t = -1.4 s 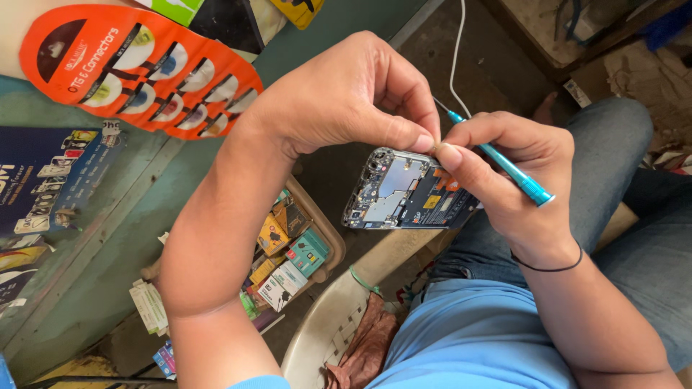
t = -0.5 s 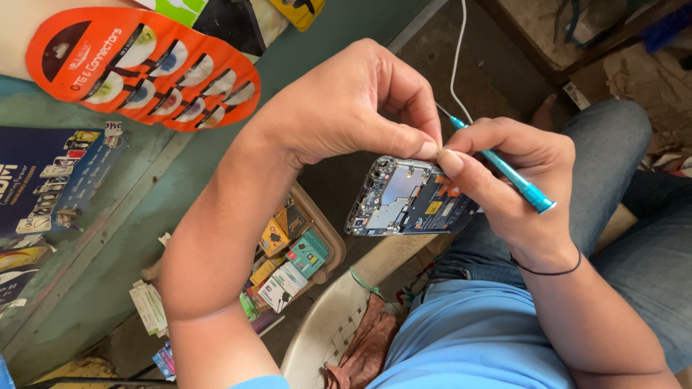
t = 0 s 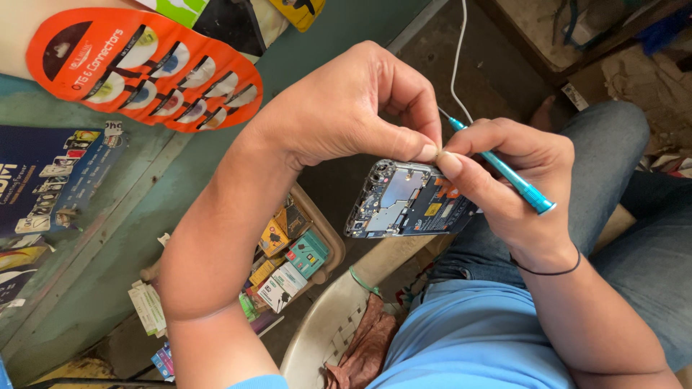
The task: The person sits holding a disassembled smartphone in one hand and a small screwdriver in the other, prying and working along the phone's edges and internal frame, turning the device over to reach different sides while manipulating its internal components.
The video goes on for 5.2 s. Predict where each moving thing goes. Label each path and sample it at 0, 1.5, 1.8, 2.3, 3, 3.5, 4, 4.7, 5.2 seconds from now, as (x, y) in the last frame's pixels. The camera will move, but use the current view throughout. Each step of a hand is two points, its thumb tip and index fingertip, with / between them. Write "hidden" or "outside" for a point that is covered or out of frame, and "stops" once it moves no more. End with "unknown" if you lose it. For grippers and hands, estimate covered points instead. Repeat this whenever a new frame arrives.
disassembled smartphone: (412, 201) (414, 185) (415, 185) (424, 177) (423, 183) (425, 183) (421, 177) (418, 159) (422, 152)
small teal screwdriver: (504, 169) (513, 152) (516, 148) (550, 149) (551, 163) (549, 169) (533, 158) (522, 138) (512, 138)
left hand: (426, 156)/(428, 152) (389, 247)/(396, 114) (385, 244)/(389, 123) (402, 244)/(396, 111) (409, 254)/(397, 123) (410, 255)/(398, 124) (409, 246)/(395, 115) (406, 228)/(390, 94) (411, 221)/(391, 86)
right hand: (447, 160)/(446, 157) (462, 144)/(461, 145) (457, 141)/(460, 133) (476, 132)/(493, 123) (469, 144)/(497, 131) (479, 152)/(497, 135) (471, 143)/(477, 126) (466, 132)/(468, 110) (462, 133)/(461, 107)

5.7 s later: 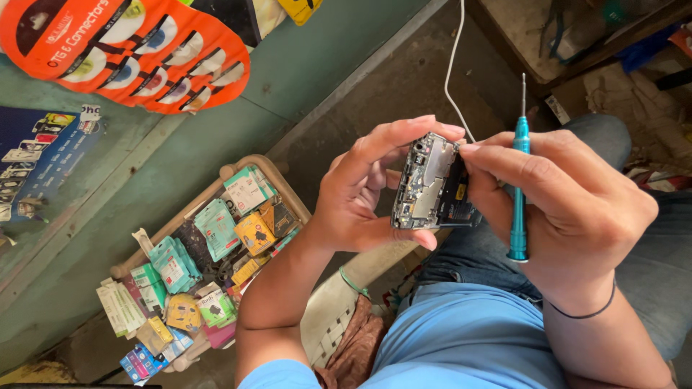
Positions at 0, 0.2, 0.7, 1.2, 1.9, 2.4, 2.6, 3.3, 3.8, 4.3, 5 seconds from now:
disassembled smartphone: (437, 186) (438, 187) (441, 190) (442, 185) (426, 169) (434, 158) (437, 162) (453, 191) (455, 200) (457, 206) (461, 209)
small teal screwdriver: (520, 178) (521, 179) (523, 182) (521, 177) (490, 188) (510, 170) (518, 170) (546, 177) (548, 187) (551, 190) (557, 196)
left hand: (431, 248)/(417, 127) (435, 247)/(421, 126) (438, 250)/(427, 128) (437, 245)/(427, 124) (432, 236)/(411, 105) (436, 222)/(414, 93) (436, 225)/(417, 94) (448, 257)/(437, 128) (452, 263)/(444, 141) (455, 270)/(448, 144) (458, 273)/(451, 146)
right hand: (474, 160)/(479, 142) (475, 162)/(479, 144) (477, 168)/(482, 150) (479, 165)/(474, 141) (467, 158)/(459, 132) (477, 147)/(471, 129) (480, 144)/(475, 126) (493, 144)/(499, 128) (483, 156)/(502, 137) (484, 157)/(506, 146) (484, 167)/(509, 150)

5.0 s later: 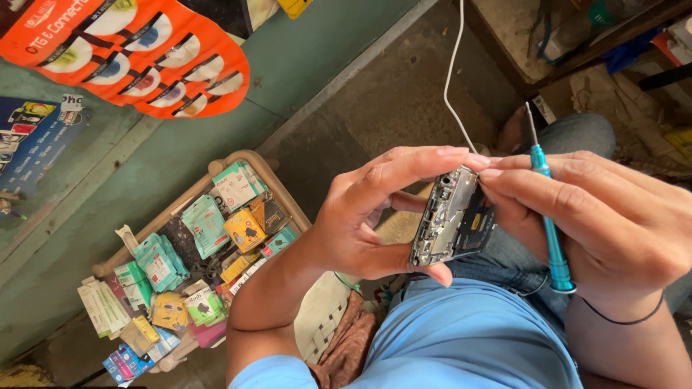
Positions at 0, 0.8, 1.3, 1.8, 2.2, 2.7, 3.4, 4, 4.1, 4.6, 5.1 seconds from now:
disassembled smartphone: (454, 218) (455, 225) (455, 226) (458, 229) (460, 230) (459, 232) (455, 231) (455, 233) stops
small teal screwdriver: (547, 207) (548, 211) (548, 217) (553, 217) (555, 217) (553, 216) (550, 216) (541, 225) (540, 224) (538, 230) (545, 229)
left hand: (450, 280)/(445, 156) (452, 283)/(454, 166) (450, 285)/(450, 166) (454, 284)/(454, 169) (454, 288)/(456, 171) (453, 292)/(456, 173) (453, 289)/(455, 174) (454, 291)/(454, 174) (455, 290)/(452, 171) (455, 292)/(452, 174) (458, 293)/(458, 177)
right hand: (476, 177)/(502, 162) (477, 183)/(507, 166) (482, 185)/(500, 167) (485, 186)/(504, 164) (485, 192)/(502, 167) (481, 185)/(504, 164) (481, 190)/(508, 173) (476, 200)/(502, 180) (476, 200)/(501, 180) (483, 196)/(500, 182) (485, 196)/(511, 183)

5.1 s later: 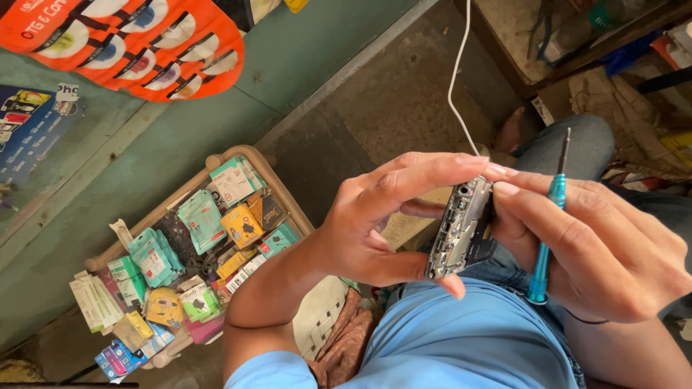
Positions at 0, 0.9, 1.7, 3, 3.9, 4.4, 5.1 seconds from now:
disassembled smartphone: (463, 228) (469, 233) (465, 233) (464, 233) (460, 213) (482, 202) (482, 188)
small teal screwdriver: (550, 223) (559, 223) (555, 222) (540, 230) (523, 226) (542, 211) (534, 204)
left hand: (459, 289)/(461, 168) (459, 293)/(468, 176) (458, 293)/(464, 174) (455, 290)/(458, 171) (458, 279)/(456, 156) (479, 269)/(472, 141) (495, 169)/(483, 153)
right hand: (488, 189)/(515, 175) (510, 190)/(521, 173) (493, 193)/(520, 181) (505, 193)/(506, 181) (470, 226)/(498, 173) (480, 230)/(516, 166) (498, 211)/(514, 161)

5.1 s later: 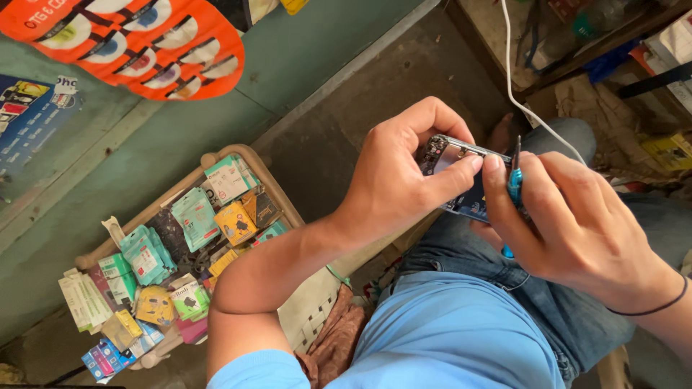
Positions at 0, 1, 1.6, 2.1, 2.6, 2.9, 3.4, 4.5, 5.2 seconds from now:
disassembled smartphone: (465, 182) (482, 200) (482, 208) (485, 211) (490, 216) stops
small teal screwdriver: (514, 197) (579, 203) (557, 219) (559, 219) (581, 208) (582, 203) (584, 211) (577, 214) (601, 225)
left hand: (476, 162)/(465, 147) (467, 190)/(454, 167) (476, 200)/(459, 185) (478, 199)/(462, 184) (477, 204)/(465, 184) (479, 204)/(467, 184) (476, 207)/(464, 188) (477, 206)/(464, 187) (471, 203)/(457, 186)
right hand: (480, 204)/(494, 155) (508, 206)/(520, 171) (501, 194)/(513, 178) (497, 197)/(515, 181) (511, 198)/(515, 191) (511, 201)/(511, 196) (508, 206)/(510, 193) (507, 213)/(511, 193) (545, 235)/(533, 202)

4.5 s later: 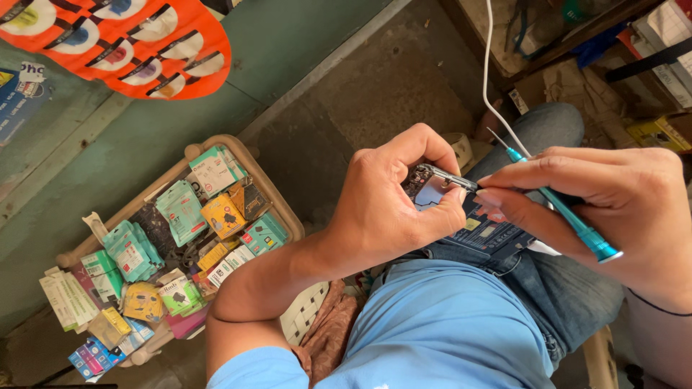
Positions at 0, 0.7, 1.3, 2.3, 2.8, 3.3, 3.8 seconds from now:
small teal screwdriver: (558, 203) (581, 213) (581, 220) (577, 212) stops
left hand: (460, 197)/(448, 178) (455, 194)/(441, 177) (445, 198)/(433, 179) (451, 199)/(440, 180) stops
right hand: (490, 203)/(494, 183) (528, 224)/(516, 191) (520, 223)/(515, 199) (510, 209)/(504, 201) (512, 209)/(507, 198) (515, 214)/(510, 210) (515, 214)/(510, 210)

